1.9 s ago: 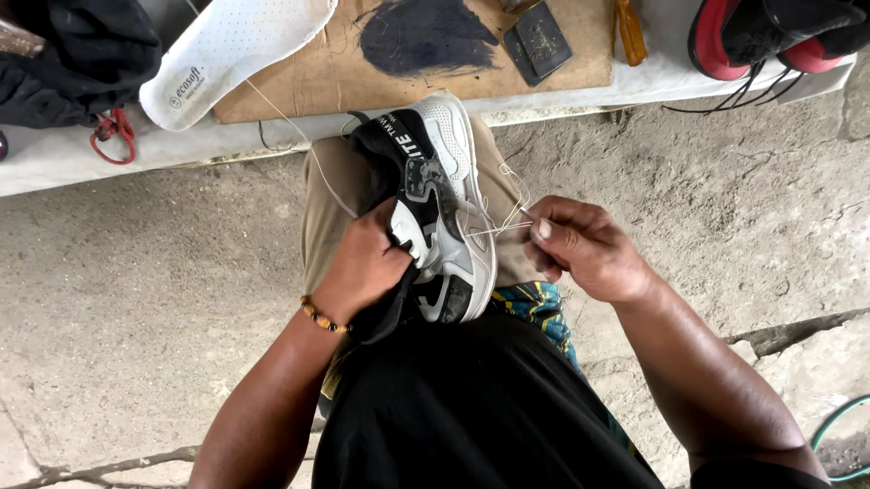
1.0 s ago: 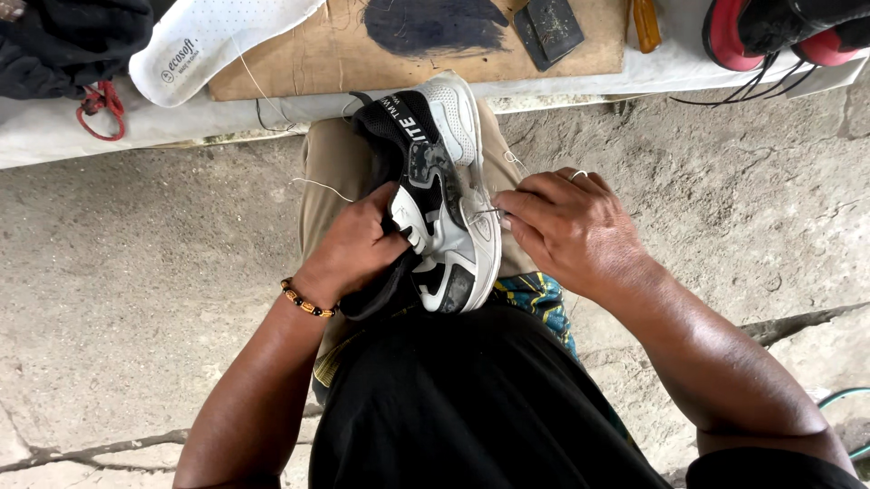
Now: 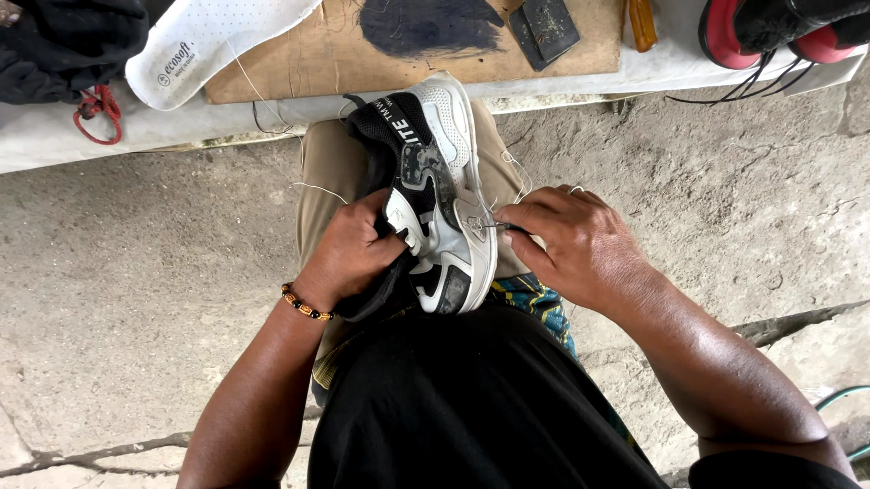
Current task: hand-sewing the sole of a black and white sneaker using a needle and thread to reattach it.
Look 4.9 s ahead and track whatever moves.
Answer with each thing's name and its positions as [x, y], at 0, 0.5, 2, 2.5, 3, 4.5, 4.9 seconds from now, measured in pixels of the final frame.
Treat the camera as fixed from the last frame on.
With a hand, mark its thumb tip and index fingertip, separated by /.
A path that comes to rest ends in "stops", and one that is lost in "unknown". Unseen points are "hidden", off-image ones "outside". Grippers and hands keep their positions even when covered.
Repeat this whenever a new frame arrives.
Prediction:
red-handled sewing awl: [508, 227] [552, 257] [515, 220] [610, 161] [719, 213] [571, 254] [512, 232]
white sewing thread: [480, 224] [509, 225] [510, 160] [545, 187] [568, 201] [526, 233] [491, 226]
left hand: [417, 232]/[415, 217] [379, 205]/[384, 183] [514, 173]/[516, 157] [547, 207]/[548, 191] [354, 172]/[358, 151] [327, 207]/[319, 229] [394, 237]/[379, 229]
right hand: [508, 232]/[500, 219] [546, 240]/[513, 245] [496, 225]/[485, 223] [572, 197]/[558, 156] [711, 201]/[711, 180] [549, 216]/[552, 250] [469, 236]/[516, 227]

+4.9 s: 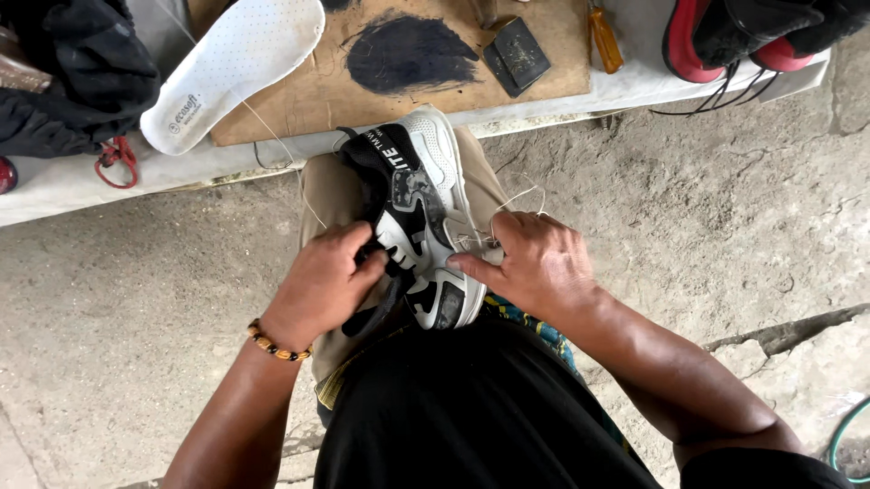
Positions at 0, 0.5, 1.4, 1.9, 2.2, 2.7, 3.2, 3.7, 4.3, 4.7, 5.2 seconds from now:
black and white sneaker: [423, 219] [423, 220] [415, 238] [414, 234] [417, 232] [412, 228] [412, 230] [415, 230] [414, 227] stops
red-handled sewing awl: [498, 244] [495, 245] [514, 272] [546, 270] [518, 262] [495, 249] [494, 248] [491, 244] [466, 241] [453, 241] [470, 228]
white sewing thread: [478, 240] [475, 240] [496, 224] [509, 245] [488, 248] [456, 238] [456, 238] [456, 238] [456, 238] [456, 238] [301, 207]
left hand: [387, 256]/[373, 249] [351, 234]/[322, 251] [419, 259]/[416, 272] [424, 247]/[432, 241] [417, 252]/[425, 239] [422, 246]/[430, 249] [421, 245]/[423, 250] [424, 256]/[426, 252] [430, 256]/[433, 259] [431, 254]/[428, 263] [387, 246]/[365, 232]
right hand: [457, 251]/[501, 240] [463, 251]/[495, 242] [486, 281]/[483, 236] [535, 272]/[532, 238] [506, 264]/[488, 247] [476, 249]/[461, 233] [477, 247]/[459, 234] [482, 243]/[459, 234] [475, 245]/[473, 240] [466, 246]/[456, 242] [465, 242]/[465, 228]

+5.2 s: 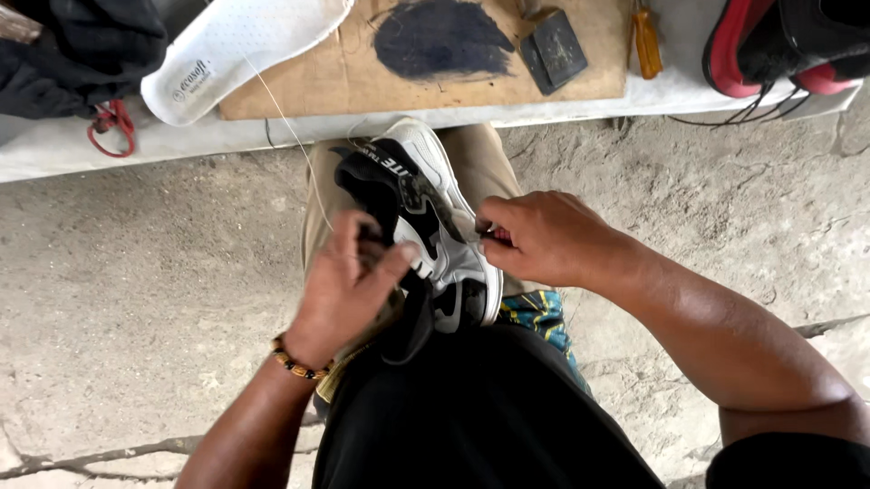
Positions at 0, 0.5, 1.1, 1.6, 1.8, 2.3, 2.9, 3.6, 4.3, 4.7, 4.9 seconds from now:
red-handled sewing awl: [492, 234] [499, 240] [498, 241] [481, 241] [482, 243] [526, 221] [511, 245] [516, 243] [565, 284] [555, 255] [530, 253]
white sewing thread: [319, 197] [361, 248] [360, 242] [327, 231] [329, 233] [490, 223] [477, 240] [482, 240] [513, 247] [510, 230] [495, 238]
left hand: [408, 246]/[383, 228] [340, 238]/[337, 235] [336, 246]/[341, 243] [405, 261]/[407, 255] [429, 268]/[423, 259] [416, 261]/[411, 250] [304, 227]/[293, 248] [354, 244]/[343, 237] [378, 246]/[374, 237] [383, 245]/[374, 232] [383, 241]/[373, 229]
right hand: [486, 247]/[486, 232] [492, 251]/[493, 232] [489, 252]/[493, 234] [478, 249]/[495, 239] [476, 247]/[492, 234] [483, 246]/[528, 224] [499, 253]/[488, 242] [505, 250]/[497, 233] [554, 261]/[523, 261] [521, 270]/[530, 208] [518, 262]/[508, 236]

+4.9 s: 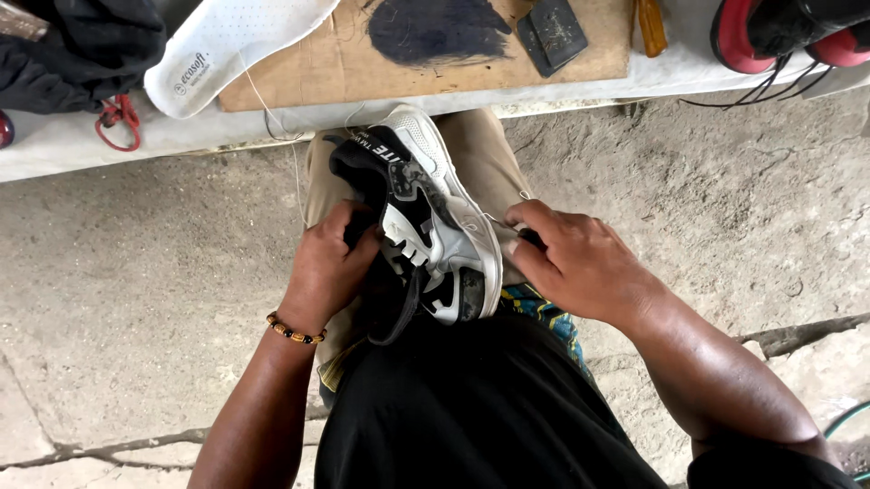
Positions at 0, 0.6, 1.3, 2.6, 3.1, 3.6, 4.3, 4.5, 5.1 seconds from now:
black and white sneaker: [426, 216] [425, 215] [424, 216] [462, 270] [462, 270] [462, 270] [431, 218] stops
red-handled sewing awl: [527, 235] [521, 239] [507, 222] [548, 215] [646, 227] [595, 220] [528, 228] [509, 224] [527, 237]
white sewing thread: [492, 221] [485, 224] [478, 226] [549, 170] [626, 213] [587, 179] [507, 196] [504, 183] [531, 195]
left hand: [380, 228]/[371, 217] [379, 226]/[369, 215] [381, 226]/[372, 214] [540, 179]/[543, 153] [513, 225]/[502, 218] [453, 153]/[456, 113] [382, 202]/[381, 201] [363, 210]/[339, 230] [378, 243]/[369, 237]
right hand: [514, 245]/[505, 219] [503, 244]/[497, 222] [501, 224]/[491, 210] [515, 238]/[524, 230] [598, 238]/[587, 211] [557, 229]/[533, 214] [508, 220]/[495, 193] [494, 224]/[478, 198] [501, 240]/[505, 230]

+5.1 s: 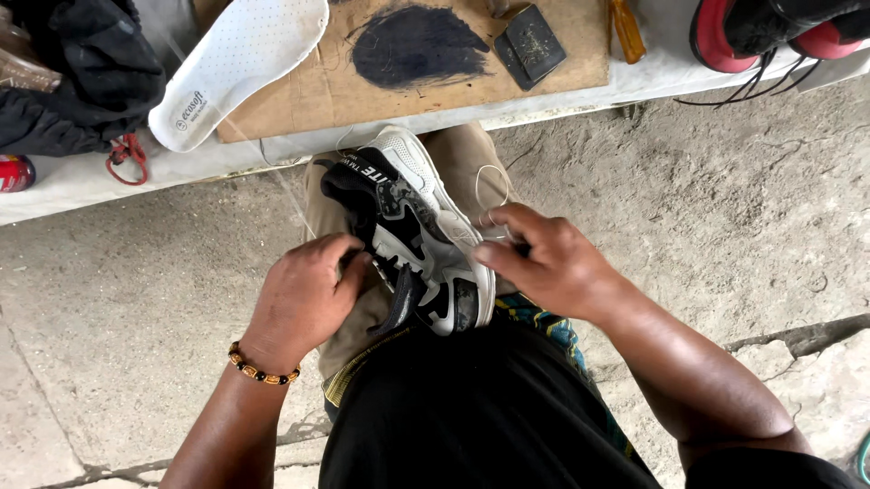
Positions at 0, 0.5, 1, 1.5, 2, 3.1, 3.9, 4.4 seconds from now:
red-handled sewing awl: [513, 244] [488, 240] [553, 209] [506, 248] [501, 251] [482, 246] [482, 246] [470, 242]
white sewing thread: [489, 206] [479, 227] [480, 188] stops
left hand: [371, 257]/[363, 252] [315, 237]/[280, 265] [326, 199]/[321, 179] [366, 211]/[369, 202] [422, 245]/[427, 241] [426, 249]/[426, 256] [428, 246]/[426, 258] [429, 249]/[422, 264]
right hand: [487, 249]/[493, 239] [455, 251]/[493, 239] [534, 215]/[527, 195] [495, 253]/[481, 234] [485, 253]/[468, 236] [490, 248]/[482, 243] [489, 243]/[474, 243] [483, 250]/[484, 248]

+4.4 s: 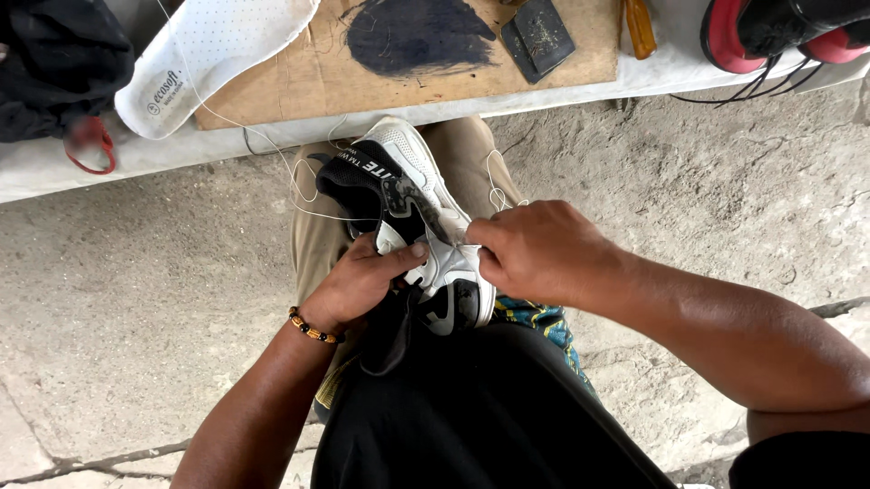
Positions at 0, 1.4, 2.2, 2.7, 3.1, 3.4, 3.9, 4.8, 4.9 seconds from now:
red-handled sewing awl: [470, 244] [454, 247] [485, 234] [477, 240] [468, 245] [469, 241] [516, 217] [492, 242] [492, 245]
white sewing thread: [498, 196] [498, 196] [307, 207] [342, 242] [314, 228] [322, 218] [496, 226] stops
left hand: [427, 250]/[419, 265] [433, 249]/[419, 262] [376, 257]/[370, 250] [302, 205]/[317, 210] [387, 255]/[386, 247] [403, 262]/[396, 260] [383, 263]/[372, 242] [288, 206]/[278, 220] [300, 207]/[291, 212]
right hand: [484, 254]/[484, 250] [465, 257]/[465, 244] [474, 247]/[474, 232] [474, 251]/[482, 234] [467, 251]/[478, 234] [467, 251]/[481, 233] [465, 248]/[515, 218] [486, 245]/[480, 234] [486, 248]/[480, 237]

